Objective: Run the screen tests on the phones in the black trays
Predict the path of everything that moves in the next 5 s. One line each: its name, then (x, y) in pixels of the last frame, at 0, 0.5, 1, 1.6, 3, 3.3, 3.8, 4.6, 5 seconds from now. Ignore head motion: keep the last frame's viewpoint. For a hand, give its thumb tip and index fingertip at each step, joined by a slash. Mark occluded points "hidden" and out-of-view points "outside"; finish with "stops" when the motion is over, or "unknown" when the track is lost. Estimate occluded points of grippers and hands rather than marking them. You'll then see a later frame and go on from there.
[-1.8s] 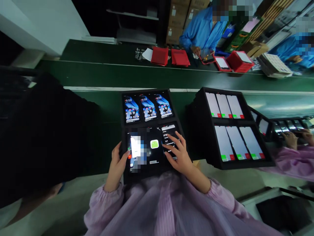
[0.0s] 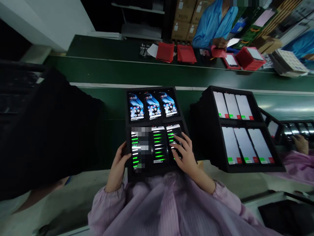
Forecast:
left hand: (128, 151)/(127, 141) (134, 157)/(126, 140) (131, 141)/(127, 133) (131, 144)/(127, 137) (134, 159)/(124, 142) (134, 159)/(124, 143) (130, 159)/(125, 143) (133, 158)/(124, 142) (133, 157)/(125, 142)
right hand: (174, 148)/(168, 145) (170, 152)/(166, 154) (168, 146)/(163, 144) (175, 139)/(170, 135) (160, 168)/(155, 161) (163, 161)/(158, 158) (171, 157)/(164, 157) (178, 155)/(172, 155) (182, 154)/(176, 154)

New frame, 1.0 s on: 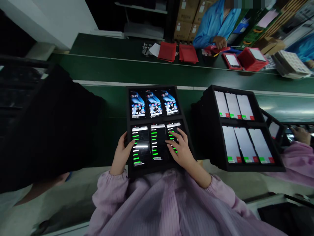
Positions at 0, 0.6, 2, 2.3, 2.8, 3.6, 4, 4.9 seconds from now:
left hand: (132, 139)/(128, 131) (131, 141)/(128, 134) (134, 156)/(124, 139) (135, 156)/(125, 140) (131, 156)/(126, 141) (133, 155)/(125, 140) (133, 154)/(126, 139) (138, 118)/(123, 104)
right hand: (169, 144)/(164, 142) (176, 138)/(170, 133) (160, 165)/(155, 158) (163, 159)/(158, 156) (171, 155)/(164, 155) (178, 153)/(172, 153) (182, 152)/(176, 152) (160, 120)/(157, 119)

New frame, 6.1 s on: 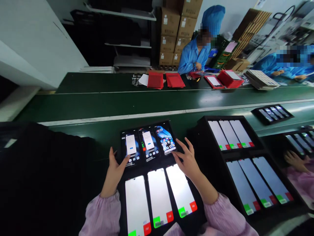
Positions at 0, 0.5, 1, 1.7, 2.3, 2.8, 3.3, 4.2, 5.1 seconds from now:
left hand: (127, 153)/(109, 145) (125, 145)/(117, 138) (124, 146)/(118, 138) (124, 146)/(119, 138) (123, 145)/(120, 139) (129, 144)/(120, 137) (124, 141)/(122, 138) (124, 136)/(125, 136) (123, 153)/(122, 146)
right hand: (174, 152)/(169, 152) (171, 145)/(166, 142) (164, 143)/(161, 138) (151, 145)/(149, 144) (148, 151)/(144, 144) (154, 144)/(150, 139) (153, 140)/(150, 135) (165, 131)/(161, 129) (172, 141)/(166, 141)

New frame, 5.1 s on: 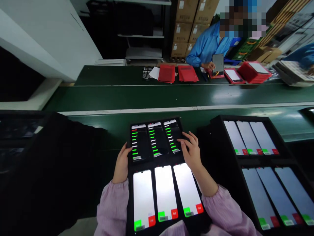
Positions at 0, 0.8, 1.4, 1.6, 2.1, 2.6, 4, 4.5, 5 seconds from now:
black foam tray of six phones: (161, 166) (161, 166) (161, 166) (161, 166) (161, 166) (161, 166) (161, 166) (161, 166) (165, 172)
left hand: (132, 147)/(131, 140) (136, 135)/(136, 132) (133, 133)/(134, 134) (132, 136)/(132, 135) (132, 153)/(130, 146) unknown
right hand: (181, 140)/(175, 140) (177, 139)/(170, 138) (173, 132)/(168, 131) (175, 133)/(169, 131) (177, 149)/(170, 148) (158, 157)/(153, 154) (182, 147)/(175, 146) (198, 175)/(194, 181) (224, 208)/(220, 219)

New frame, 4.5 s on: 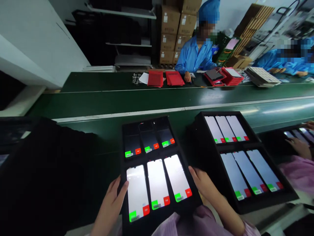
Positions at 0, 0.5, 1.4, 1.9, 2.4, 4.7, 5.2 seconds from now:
black foam tray of six phones: (154, 162) (157, 166) (245, 150) stops
left hand: (126, 179)/(124, 175) (117, 177)/(124, 174) (207, 180)/(200, 172) (135, 181)/(124, 172) (143, 176)/(130, 164) (148, 168)/(134, 152) (144, 173)/(134, 158)
right hand: (187, 165)/(185, 172) (206, 185)/(205, 197) outside/(304, 205) (169, 187)/(171, 172) (165, 173)/(175, 162) unknown

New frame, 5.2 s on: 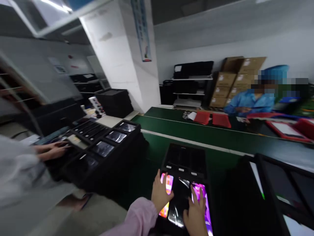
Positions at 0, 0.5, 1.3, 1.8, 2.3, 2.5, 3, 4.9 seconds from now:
left hand: (170, 194)/(167, 175) (175, 164)/(169, 152) (174, 158)/(168, 146) (173, 157)/(168, 147) (175, 158)/(169, 147) (175, 158)/(169, 147) (175, 157)/(169, 146) (158, 194)/(153, 180)
right hand: (188, 209)/(184, 199) (195, 173)/(201, 172) (188, 166)/(197, 162) (189, 164)/(190, 155) (188, 167)/(185, 161) (188, 167)/(186, 160) (189, 164)/(186, 161) (178, 202)/(177, 202)

